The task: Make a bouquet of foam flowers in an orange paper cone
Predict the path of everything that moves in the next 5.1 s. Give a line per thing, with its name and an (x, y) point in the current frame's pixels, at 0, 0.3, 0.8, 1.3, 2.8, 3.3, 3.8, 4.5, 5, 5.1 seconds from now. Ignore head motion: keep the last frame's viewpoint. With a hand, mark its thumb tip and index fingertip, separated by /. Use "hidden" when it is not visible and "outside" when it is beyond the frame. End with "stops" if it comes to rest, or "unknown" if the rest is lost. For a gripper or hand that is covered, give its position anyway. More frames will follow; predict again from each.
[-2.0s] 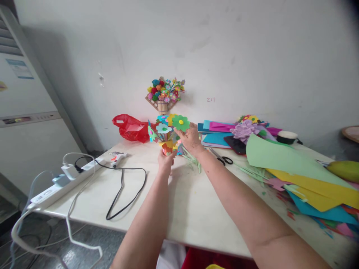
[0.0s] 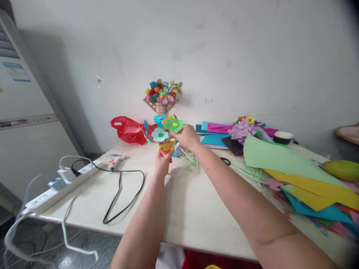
green foam flower with yellow center: (175, 125) (176, 123) (173, 128) (173, 129) (174, 135) (172, 135) (174, 135) (175, 134) (174, 136) (171, 136)
left hand: (173, 150)/(169, 152) (174, 149)/(169, 149) (174, 149)/(170, 150) (175, 149)/(171, 150) (177, 148)/(175, 150) (177, 148)/(175, 150) (178, 148)/(175, 150) stops
right hand: (169, 131)/(172, 134) (171, 131)/(172, 135) (171, 134)/(172, 137) (171, 136)/(172, 134) (173, 137)/(174, 139) (176, 139)/(175, 140) stops

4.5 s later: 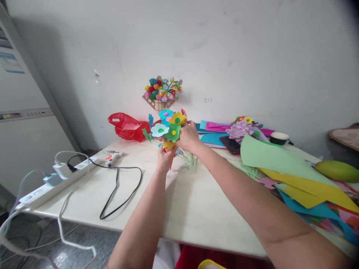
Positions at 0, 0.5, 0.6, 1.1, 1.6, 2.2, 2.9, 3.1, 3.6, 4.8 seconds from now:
foam flower bouquet in orange paper cone: (166, 136) (166, 136) (164, 136) (161, 136) (162, 137) (158, 136) (162, 139) (166, 139) (164, 136) (163, 137)
green foam flower with yellow center: (174, 132) (173, 134) (170, 133) (167, 135) (170, 138) (157, 138) (168, 146) (177, 141) hidden hidden
left hand: (177, 147)/(173, 145) (177, 146)/(173, 146) (175, 145)/(172, 146) (174, 145)/(169, 142) (174, 146)/(169, 142) (173, 148)/(172, 146) (181, 157)/(181, 152) (181, 156)/(181, 153) (176, 151)/(175, 151) (174, 150)/(173, 150)
right hand: (176, 136)/(175, 138) (176, 138)/(174, 138) (176, 138)/(174, 138) (173, 145)/(163, 136) (182, 147)/(180, 135) (171, 162)/(171, 157) (171, 163)/(171, 164) (172, 165)/(172, 165) (176, 166)/(173, 166) (198, 156)/(199, 159)

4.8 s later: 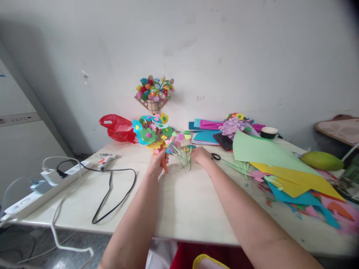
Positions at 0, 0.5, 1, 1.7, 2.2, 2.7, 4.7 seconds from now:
orange foam flower with yellow center: hidden (196, 146) (187, 130) (178, 120) (170, 120) (163, 127) (167, 130)
right hand: (192, 154)/(193, 156) (190, 148)/(193, 154) (181, 135)/(183, 138) (169, 123)/(173, 133) (165, 125)/(169, 133) (166, 132)/(166, 135) (167, 138)/(166, 138)

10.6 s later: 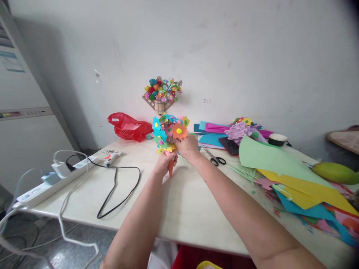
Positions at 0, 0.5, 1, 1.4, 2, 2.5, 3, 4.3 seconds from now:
foam flower bouquet in orange paper cone: (167, 138) (167, 138) (166, 138) (166, 138) (166, 138) (166, 138) (162, 137) (155, 137)
orange foam flower with yellow center: (179, 131) (177, 132) (176, 133) (176, 132) (175, 133) (174, 137) (167, 136) (169, 144)
left hand: (176, 153)/(174, 155) (177, 153)/(175, 155) (176, 153)/(174, 154) (176, 153)/(175, 155) (176, 153)/(175, 154) (176, 153)/(174, 153) (171, 150)/(170, 150) (170, 149)/(168, 146)
right hand: (171, 137)/(174, 140) (173, 138)/(175, 142) (173, 139)/(175, 142) (174, 137)/(175, 141) (173, 139)/(174, 141) (173, 142)/(174, 144) (181, 143)/(179, 138) (178, 157)/(175, 143)

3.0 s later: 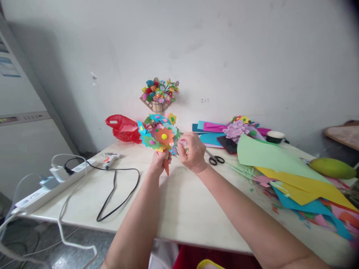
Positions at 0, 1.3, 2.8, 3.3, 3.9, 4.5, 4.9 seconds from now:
orange foam flower with yellow center: (164, 137) (167, 145) (158, 142) (158, 150) (151, 155) (155, 153) (165, 148)
right hand: (179, 143)/(176, 139) (176, 158)/(173, 144) (169, 157)/(165, 143) (164, 163)/(156, 151) (168, 168)/(159, 159) (167, 157)/(166, 148) (169, 144)/(168, 146)

